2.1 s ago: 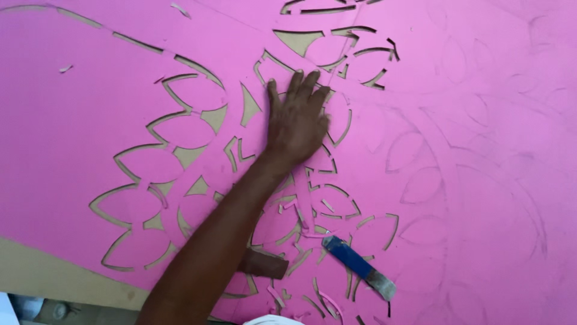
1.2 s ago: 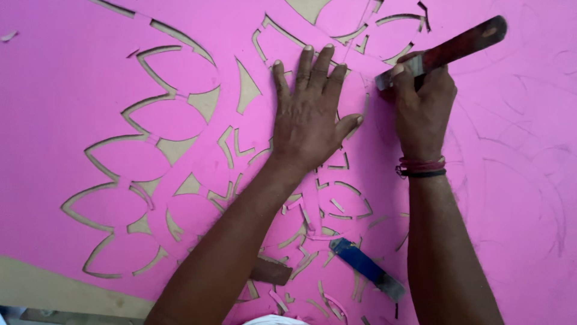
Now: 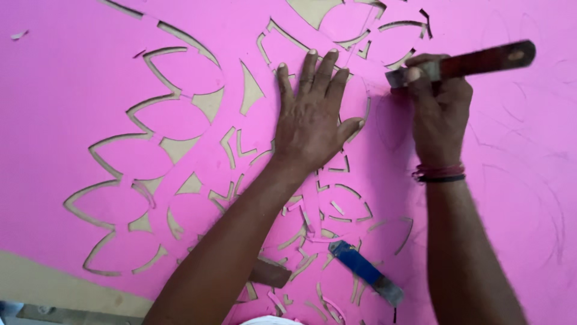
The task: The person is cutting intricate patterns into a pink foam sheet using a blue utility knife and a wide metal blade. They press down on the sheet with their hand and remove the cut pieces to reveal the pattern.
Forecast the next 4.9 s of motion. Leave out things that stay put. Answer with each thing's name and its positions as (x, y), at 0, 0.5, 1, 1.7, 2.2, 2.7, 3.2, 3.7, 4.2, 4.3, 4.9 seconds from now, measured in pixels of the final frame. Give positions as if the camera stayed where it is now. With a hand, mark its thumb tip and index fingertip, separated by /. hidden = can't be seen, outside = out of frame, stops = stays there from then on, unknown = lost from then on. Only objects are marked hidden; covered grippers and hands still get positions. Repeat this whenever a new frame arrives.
red-handled wide metal blade: (460, 66) (427, 45) (418, 45) (396, 41) (399, 40) (410, 48) (422, 50) (391, 43) (402, 60) (405, 63) (457, 74)
right hand: (409, 65)/(405, 69) (382, 64)/(383, 67) (380, 69)/(380, 69) (378, 70)/(383, 68) (390, 70)/(402, 78) (401, 74)/(399, 79) (385, 75)/(383, 70) (385, 76)/(388, 77) (389, 83)/(390, 86) (388, 84)/(385, 84) (412, 77)/(405, 78)

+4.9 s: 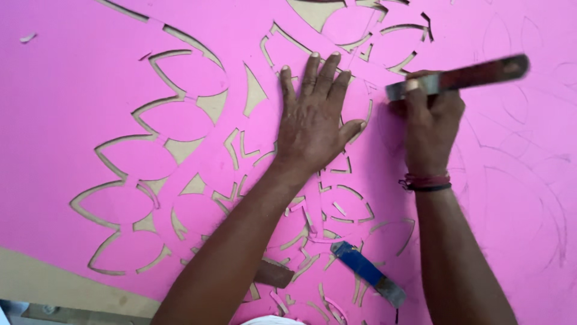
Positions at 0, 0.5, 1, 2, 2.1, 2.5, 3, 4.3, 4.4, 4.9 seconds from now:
red-handled wide metal blade: (457, 79) (441, 65) (444, 55) (443, 71) (440, 69) (435, 63) (399, 61) (425, 55) (422, 53) (396, 56)
right hand: (413, 81)/(406, 82) (402, 74)/(402, 77) (404, 71)/(403, 74) (404, 76)/(400, 77) (403, 77)/(399, 77) (398, 72)/(396, 70) (396, 69)/(392, 79) (391, 70)/(389, 68) (389, 69)/(388, 67) (383, 67)/(387, 88)

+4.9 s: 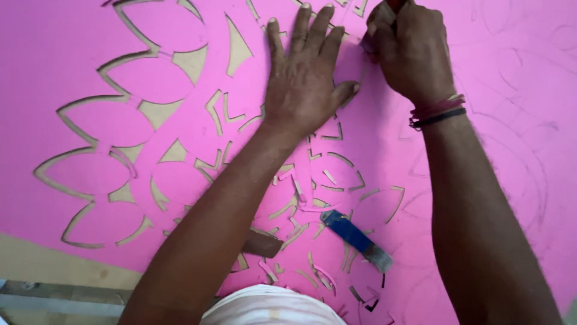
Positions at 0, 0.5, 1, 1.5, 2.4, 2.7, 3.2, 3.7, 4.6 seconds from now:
red-handled wide metal blade: (389, 9) (396, 8) (441, 5) (417, 1) outside outside (423, 6) (395, 10) (458, 77)
right hand: (375, 22)/(379, 46) (379, 29)/(378, 43) (395, 20)/(392, 24) (379, 28)/(379, 23) (399, 38)/(400, 42) (402, 23)/(396, 23) (383, 35)/(385, 36) (390, 39)/(392, 42) (423, 61)/(414, 65)

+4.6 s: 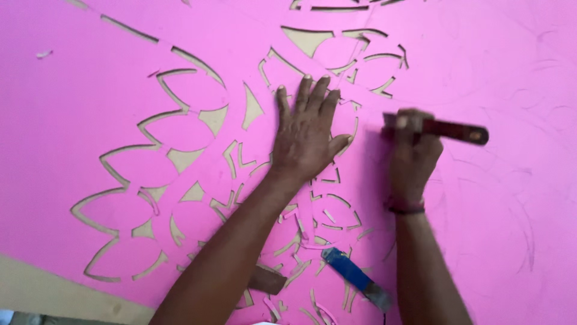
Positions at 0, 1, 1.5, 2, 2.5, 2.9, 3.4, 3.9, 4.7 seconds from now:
red-handled wide metal blade: (435, 128) (423, 145) (417, 137) (402, 92) (387, 96) (377, 96) (371, 102) (405, 94) (447, 176)
left hand: (347, 139)/(331, 91) (334, 99)/(343, 91) (339, 190)/(348, 175) (337, 130)/(335, 90) (338, 129)/(334, 89) (338, 130)/(336, 89) (337, 129)/(335, 89) (339, 126)/(336, 88) (334, 113)/(340, 85)
right hand: (406, 116)/(399, 118) (398, 136)/(395, 134) (389, 129)/(387, 124) (374, 103)/(368, 98) (367, 104)/(362, 99) (364, 107)/(355, 100) (372, 106)/(361, 101) (378, 98)/(376, 98) (416, 168)/(413, 162)

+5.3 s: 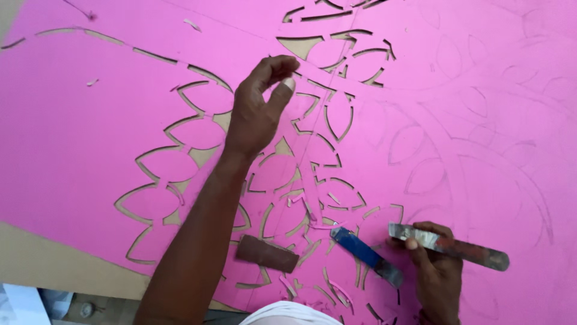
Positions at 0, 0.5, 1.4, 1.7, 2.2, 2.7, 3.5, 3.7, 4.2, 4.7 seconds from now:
red-handled wide metal blade: (448, 246) (476, 222) (427, 83) (420, 80) (409, 64) (423, 85) (482, 107) (460, 99) (407, 83) (387, 77)
left hand: (293, 82)/(295, 61) (338, 137)/(336, 111) (348, 156)/(340, 102) (348, 156)/(338, 102) (345, 156)/(337, 102) (344, 155)/(336, 103) (346, 149)/(332, 100) (350, 155)/(332, 100) stops
right hand: (410, 238)/(416, 225) (441, 204)/(431, 196) (389, 85)/(389, 86) (385, 84)/(386, 86) (377, 80)/(376, 82) (386, 89)/(381, 90) (432, 99)/(429, 94) (414, 100)/(410, 94) (378, 98)/(375, 94) (371, 98)/(367, 93)

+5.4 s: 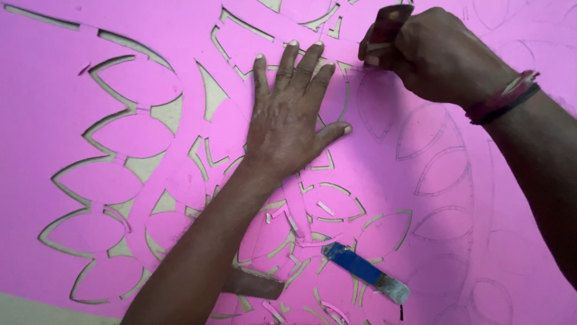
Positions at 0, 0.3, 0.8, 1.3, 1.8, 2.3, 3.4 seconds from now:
red-handled wide metal blade: (385, 32) (388, 33) (406, 35) (410, 34) (387, 34) (384, 40) (443, 37)
right hand: (373, 59)/(379, 59) (377, 60)/(383, 62) (388, 64)/(402, 68) (376, 61)/(376, 60) (361, 62)/(367, 64) (380, 68)/(375, 68) (398, 47)/(394, 52)

